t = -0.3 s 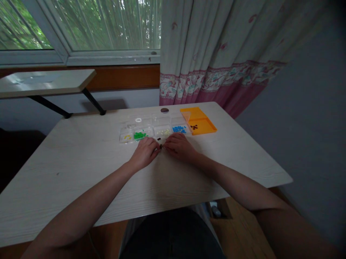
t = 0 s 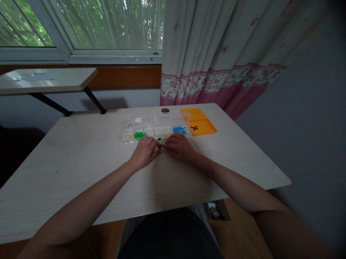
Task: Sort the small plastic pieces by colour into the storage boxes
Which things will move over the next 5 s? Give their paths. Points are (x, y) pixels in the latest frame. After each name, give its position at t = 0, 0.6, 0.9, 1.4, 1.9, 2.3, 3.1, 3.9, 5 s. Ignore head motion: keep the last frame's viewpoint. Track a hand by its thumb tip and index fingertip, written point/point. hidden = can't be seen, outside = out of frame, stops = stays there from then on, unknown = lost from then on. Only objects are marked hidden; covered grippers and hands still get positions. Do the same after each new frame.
small dark brown plastic piece: hidden hidden hidden hidden hidden (164, 143) (195, 127) hidden hidden
small dark brown plastic piece: hidden hidden hidden hidden hidden hidden hidden (160, 146) (191, 121)
right hand: (167, 149)/(163, 148) (168, 148)/(164, 147) (168, 148)/(164, 146) (163, 152)/(161, 148) (161, 150)/(161, 149) (167, 145)/(166, 144) (199, 124)/(199, 126) (161, 151)/(159, 149) (192, 122)/(190, 122)

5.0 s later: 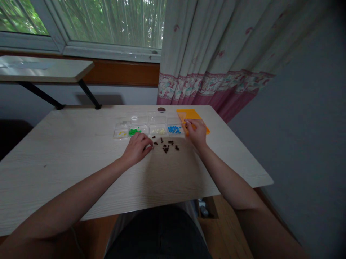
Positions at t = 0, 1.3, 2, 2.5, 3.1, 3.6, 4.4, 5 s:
small dark brown plastic piece: hidden hidden (154, 148) (172, 130) (190, 126) hidden hidden hidden
small dark brown plastic piece: hidden hidden hidden hidden hidden hidden (154, 147) (185, 121)
right hand: (187, 122)/(184, 121) (157, 149)/(154, 145) (157, 150)/(155, 149) (173, 132)/(172, 132) (192, 123)/(191, 125) (173, 133)/(171, 133) (155, 150)/(154, 150) (187, 122)/(185, 123)

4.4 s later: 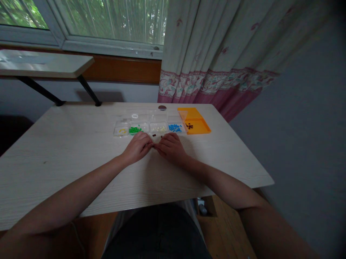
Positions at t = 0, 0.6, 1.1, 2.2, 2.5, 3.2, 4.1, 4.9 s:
small dark brown plastic piece: (154, 145) (186, 119) (190, 124) hidden hidden hidden hidden hidden
small dark brown plastic piece: hidden hidden hidden (157, 146) (156, 146) (185, 119) hidden hidden
small dark brown plastic piece: (154, 135) (154, 135) (154, 135) (154, 135) (154, 135) (155, 136) (154, 150) (154, 147)
left hand: (153, 144)/(151, 147) (154, 148)/(155, 145) (154, 148)/(153, 147) (155, 147)/(153, 147) (154, 145)/(156, 139) (153, 146)/(156, 137) (154, 147)/(153, 148) (153, 144)/(153, 145)
right hand: (155, 148)/(155, 149) (188, 121)/(186, 122) (193, 122)/(192, 124) (158, 150)/(156, 148) (160, 147)/(157, 147) (188, 121)/(186, 121) (185, 124)/(183, 124) (156, 149)/(154, 148)

